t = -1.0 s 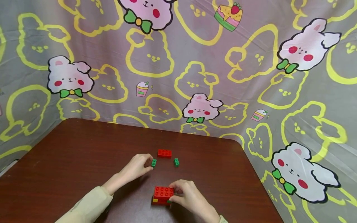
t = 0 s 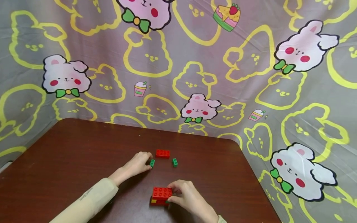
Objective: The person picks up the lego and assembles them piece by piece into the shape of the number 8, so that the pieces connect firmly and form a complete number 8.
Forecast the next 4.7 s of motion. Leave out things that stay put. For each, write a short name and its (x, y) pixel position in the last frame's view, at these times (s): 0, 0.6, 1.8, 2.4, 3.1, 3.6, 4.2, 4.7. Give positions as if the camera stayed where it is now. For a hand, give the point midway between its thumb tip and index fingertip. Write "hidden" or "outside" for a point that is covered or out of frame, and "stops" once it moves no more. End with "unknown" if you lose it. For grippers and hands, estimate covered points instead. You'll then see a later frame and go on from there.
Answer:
small green lego brick: (152, 163) (152, 163) (152, 166) (153, 173) (154, 179) (154, 180) (156, 186) (157, 188)
left hand: (151, 165) (151, 165) (151, 169) (153, 175) (153, 182) (152, 182) (155, 189) (156, 192)

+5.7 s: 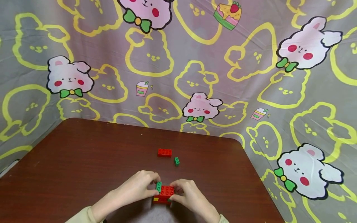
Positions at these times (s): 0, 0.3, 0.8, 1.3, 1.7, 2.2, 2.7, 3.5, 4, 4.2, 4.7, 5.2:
right hand: (168, 194) (168, 194) (168, 194) (168, 194) (168, 194) (168, 194) (171, 185) (176, 170) (177, 165) stops

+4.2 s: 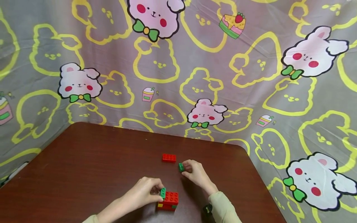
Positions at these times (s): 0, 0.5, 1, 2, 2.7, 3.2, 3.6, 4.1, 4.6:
small green lego brick: (181, 167) (181, 167) (180, 167) (181, 167) (181, 170) (181, 176) (180, 180) (181, 184) (181, 186)
right hand: (182, 170) (182, 168) (181, 168) (181, 169) (180, 173) (179, 177) (178, 182) (180, 186) (180, 189)

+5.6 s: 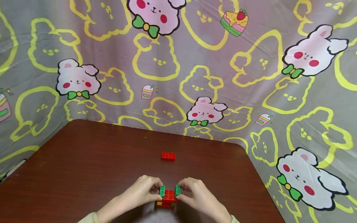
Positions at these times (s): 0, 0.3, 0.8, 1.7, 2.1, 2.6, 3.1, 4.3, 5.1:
left hand: (162, 195) (162, 196) (162, 196) (162, 197) (162, 196) (162, 196) (162, 196) (160, 178) (163, 157)

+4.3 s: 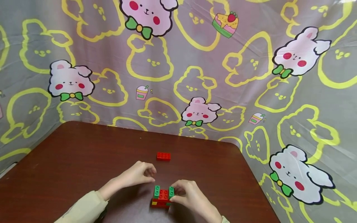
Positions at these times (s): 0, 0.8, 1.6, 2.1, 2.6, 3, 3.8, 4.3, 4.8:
red 2x4 lego brick: (163, 156) (163, 156) (165, 157) (165, 157) (164, 157) (164, 157) (164, 158) (164, 161) (162, 166)
left hand: (155, 178) (157, 157) (159, 156) (159, 156) (159, 157) (159, 157) (159, 158) (158, 162) (156, 166)

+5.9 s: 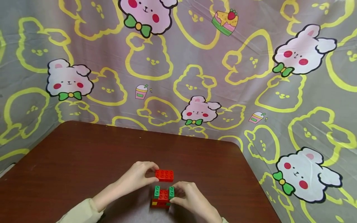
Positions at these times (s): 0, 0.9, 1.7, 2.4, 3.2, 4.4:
red 2x4 lego brick: (165, 175) (164, 183) (165, 188) stops
left hand: (158, 176) (158, 184) (158, 188) stops

